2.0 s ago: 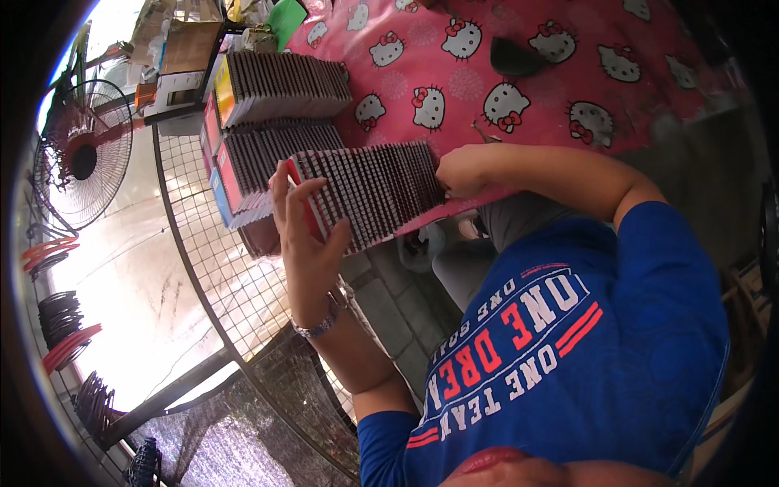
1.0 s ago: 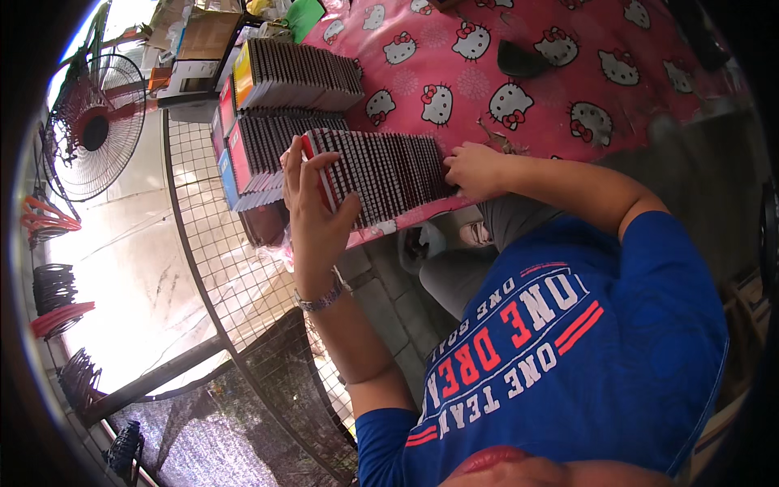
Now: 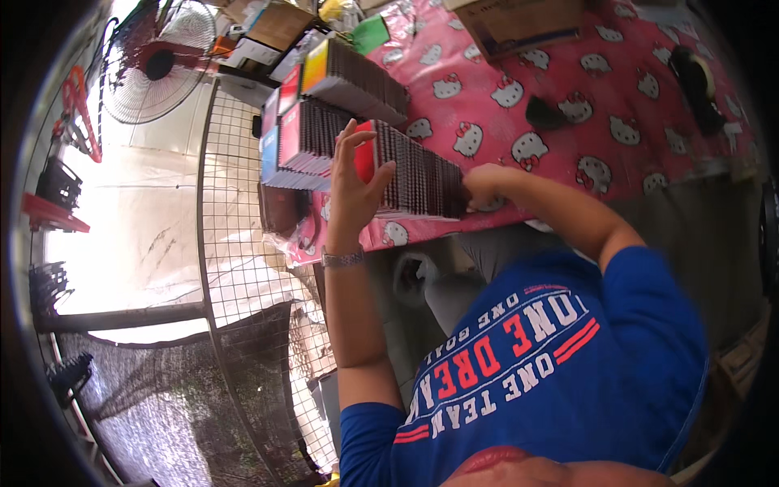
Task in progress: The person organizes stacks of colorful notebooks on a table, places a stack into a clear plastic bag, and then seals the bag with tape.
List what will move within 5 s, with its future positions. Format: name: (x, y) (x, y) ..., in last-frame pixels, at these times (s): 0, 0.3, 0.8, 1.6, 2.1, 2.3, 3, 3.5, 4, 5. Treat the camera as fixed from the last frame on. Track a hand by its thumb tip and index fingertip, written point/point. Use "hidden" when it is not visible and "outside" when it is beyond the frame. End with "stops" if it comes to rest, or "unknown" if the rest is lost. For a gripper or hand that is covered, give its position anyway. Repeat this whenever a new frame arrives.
stack of red spiral notebooks: (408, 174) (407, 166) (407, 166) (401, 172) (388, 132) (369, 127) (371, 94) stops
blue-handled pliers: hidden (515, 181) (485, 207) (532, 156) (541, 159) stops
left hand: (393, 159)/(377, 129) (376, 221)/(372, 215) (451, 224)/(452, 219) (411, 223)/(436, 219) (402, 196)/(434, 190) (394, 181)/(423, 174) (481, 177)/(458, 153) (474, 172)/(451, 149) (473, 166)/(452, 139) (476, 29)/(436, 8)
right hand: (481, 205)/(481, 191) (515, 193)/(516, 175) (485, 221)/(486, 202) (488, 192)/(491, 174) (444, 157)/(445, 149) (428, 140)/(434, 136) (628, 142)/(633, 122) (656, 232)/(667, 221) (613, 307)/(617, 299) (659, 305)/(669, 287)

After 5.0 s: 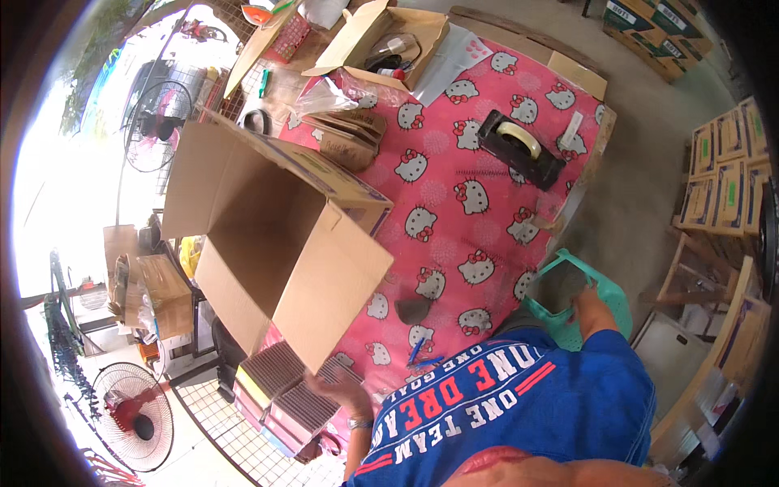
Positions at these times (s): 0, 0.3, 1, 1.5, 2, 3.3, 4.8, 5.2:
large open cardboard box: (274, 237) (272, 237) (263, 249) (257, 262) (250, 249) (231, 227) stops
pack of clear plastic bags: (557, 286) (576, 260) (583, 260) (587, 270) (581, 253) (370, 165) (370, 231) (370, 231)
single clear plastic bag: hidden hidden hidden hidden hidden hidden (424, 259) (431, 175)
dark stone paperweight: (413, 310) (413, 310) (413, 310) (413, 310) (413, 310) (413, 310) (399, 325) (402, 282)
left hand: (336, 369)/(309, 371) (257, 340)/(233, 330) (300, 297)/(266, 279) (280, 300)/(257, 286) (271, 293)/(248, 276) (314, 227)/(338, 208) (408, 320)/(389, 317) (407, 275)/(387, 259)
right hand: (570, 326)/(572, 301) (591, 290)/(588, 265) (600, 229)/(605, 222) (593, 262)/(598, 260) (593, 230)/(596, 228) (354, 180)/(349, 179) (498, 220)/(498, 206) (443, 131)/(444, 121)

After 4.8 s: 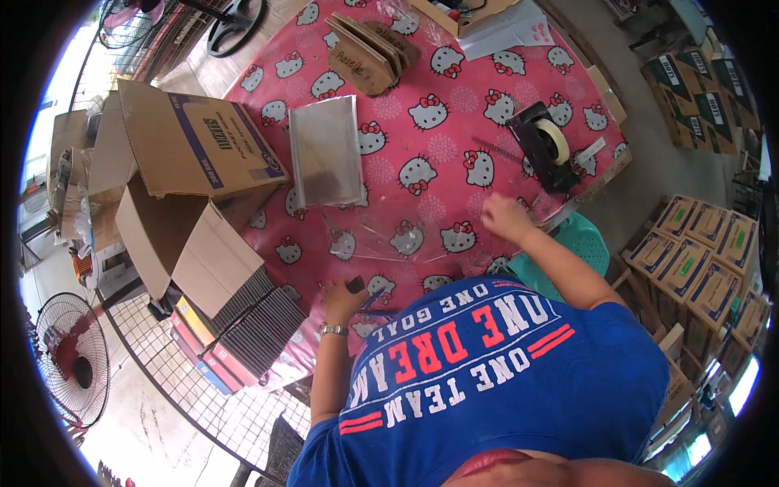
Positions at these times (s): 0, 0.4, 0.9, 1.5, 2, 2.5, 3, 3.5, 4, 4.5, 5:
large open cardboard box: (189, 189) (189, 189) (189, 189) (189, 189) (189, 189) (212, 265) (207, 232) (242, 401) outside (295, 437) (294, 455)
single clear plastic bag: (396, 231) (433, 149) (444, 108) (438, 187) (380, 293) (387, 285) (381, 276) (379, 269) (382, 268) (385, 266) (389, 263)
dark stone paperweight: (354, 286) (370, 254) (409, 196) (367, 105) stops
left hand: (368, 293)/(347, 282) (384, 265)/(364, 242) (425, 202)/(407, 177) (388, 168)/(364, 145) (352, 288)/(353, 289) (257, 345)/(232, 350) (237, 274)/(213, 276) outside outside (295, 404)/(285, 412) (288, 409)/(270, 421)
right hand: (485, 215)/(490, 200) (466, 103)/(471, 91) (429, 51)/(430, 38) (436, 195)/(434, 182) (413, 294)/(412, 293) (394, 305)/(384, 281) (408, 302)/(392, 275) (407, 299)/(390, 273) (406, 294)/(388, 270) unknown

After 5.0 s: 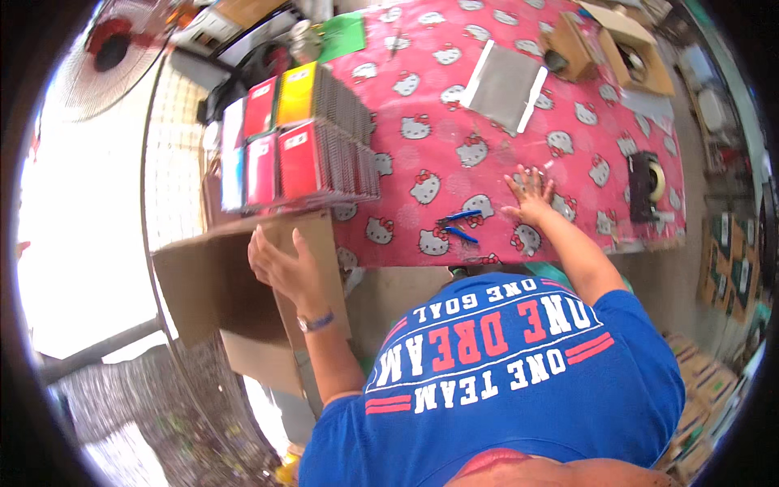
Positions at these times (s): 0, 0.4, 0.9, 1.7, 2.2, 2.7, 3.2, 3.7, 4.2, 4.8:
blue-handled pliers: (458, 225) (458, 225) (458, 225) (458, 225) (458, 225) (458, 225) (458, 225) (458, 225) (447, 217) (398, 165)
large open cardboard box: (256, 292) (244, 314) (255, 339) (252, 283) (250, 279) (250, 280) (247, 276) stops
single clear plastic bag: (491, 183) (495, 182) (507, 188) (513, 178) (516, 172) (513, 173) (509, 179) (502, 171) (506, 171) (490, 201)
left hand: (298, 232)/(263, 227) (242, 289)/(227, 331) (253, 264)/(249, 271) (291, 273)/(261, 275) (283, 265)/(266, 275) (288, 268)/(257, 269) (276, 268)/(253, 266) (317, 247)/(293, 239) (439, 215)/(433, 205) (390, 150)/(380, 144)

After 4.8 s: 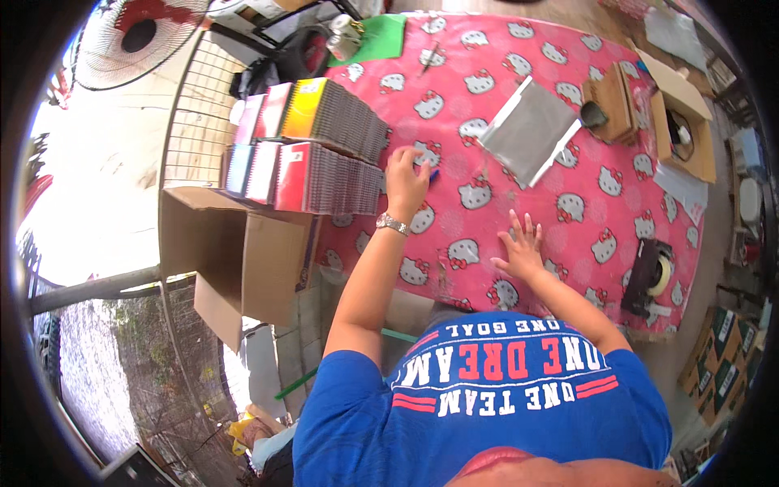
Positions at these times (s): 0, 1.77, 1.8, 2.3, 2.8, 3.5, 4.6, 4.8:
single clear plastic bag: (505, 231) (482, 185) (482, 185) (481, 185) (485, 187) (488, 223) (454, 232) (470, 235)
left hand: (424, 160)/(416, 151) (322, 67)/(316, 53) (322, 67)/(316, 53) (321, 75)/(316, 63) (313, 58)/(309, 57) (475, 237)/(472, 204) (429, 245)/(425, 212) (438, 265)/(444, 238)
right hand: (494, 261)/(499, 233) (474, 187)/(483, 168) (474, 187)/(483, 168) (473, 186)/(482, 168) (472, 188)/(480, 168) (501, 206)/(501, 195) (476, 264)/(477, 242) (477, 258)/(478, 236)

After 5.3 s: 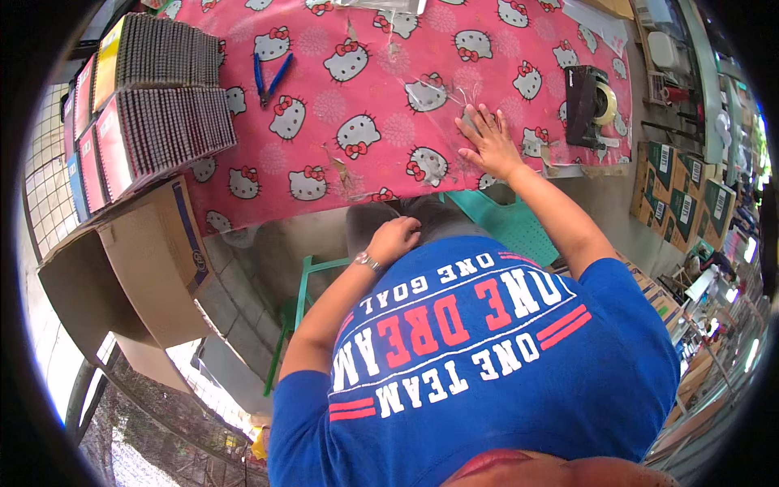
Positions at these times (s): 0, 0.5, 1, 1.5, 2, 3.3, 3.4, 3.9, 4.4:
large open cardboard box: (128, 280) (128, 280) (128, 280) (128, 280) (128, 280) (240, 416) (243, 413) (246, 367) (233, 356)
single clear plastic bag: (444, 122) (458, 141) (466, 141) (463, 146) (459, 151) (472, 140) (475, 140) (469, 137) (466, 131)
teal plastic stool: (509, 225) (509, 244) (508, 239) (416, 248) (295, 295) (307, 319) stops
left hand: (416, 234)/(415, 225) (488, 239)/(480, 242) (501, 221)/(492, 220) (368, 212)/(371, 211) (276, 270)/(258, 274) (270, 402)/(260, 403) (281, 400)/(271, 401) (285, 346)/(275, 344) (277, 336)/(266, 335)
right hand: (459, 149)/(455, 118) (472, 170)/(469, 139) (472, 177)/(469, 147) unknown

